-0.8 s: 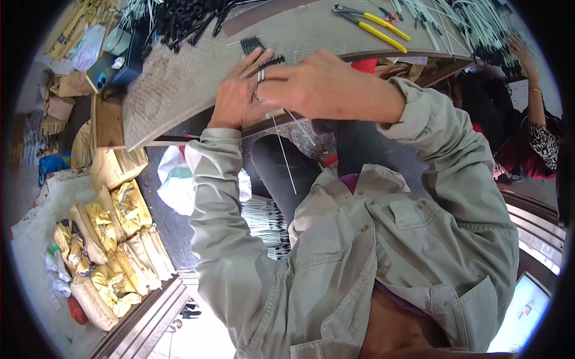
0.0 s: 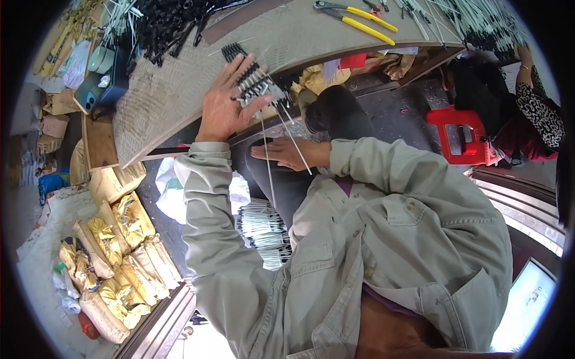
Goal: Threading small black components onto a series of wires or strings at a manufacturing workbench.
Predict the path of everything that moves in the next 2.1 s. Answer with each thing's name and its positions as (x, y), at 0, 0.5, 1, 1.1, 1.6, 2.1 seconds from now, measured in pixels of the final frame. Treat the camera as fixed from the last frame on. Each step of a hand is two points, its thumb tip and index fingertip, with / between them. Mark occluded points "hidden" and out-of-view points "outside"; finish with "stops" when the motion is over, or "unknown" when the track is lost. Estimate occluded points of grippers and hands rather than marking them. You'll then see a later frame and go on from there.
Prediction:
bundle of white ribs with black tips: (261, 88) (260, 93) (259, 86) (256, 86) (329, 105) (358, 119)
left hand: (273, 99)/(264, 68) (254, 109)/(267, 69) (272, 98)/(261, 69) (262, 100)/(251, 79) (338, 137)/(334, 116) (289, 110)/(281, 99)
right hand: (282, 163)/(258, 153) (271, 133)/(244, 129) (279, 96)/(278, 63) (250, 110)/(232, 68) (322, 113)/(308, 86) (342, 98)/(334, 97)

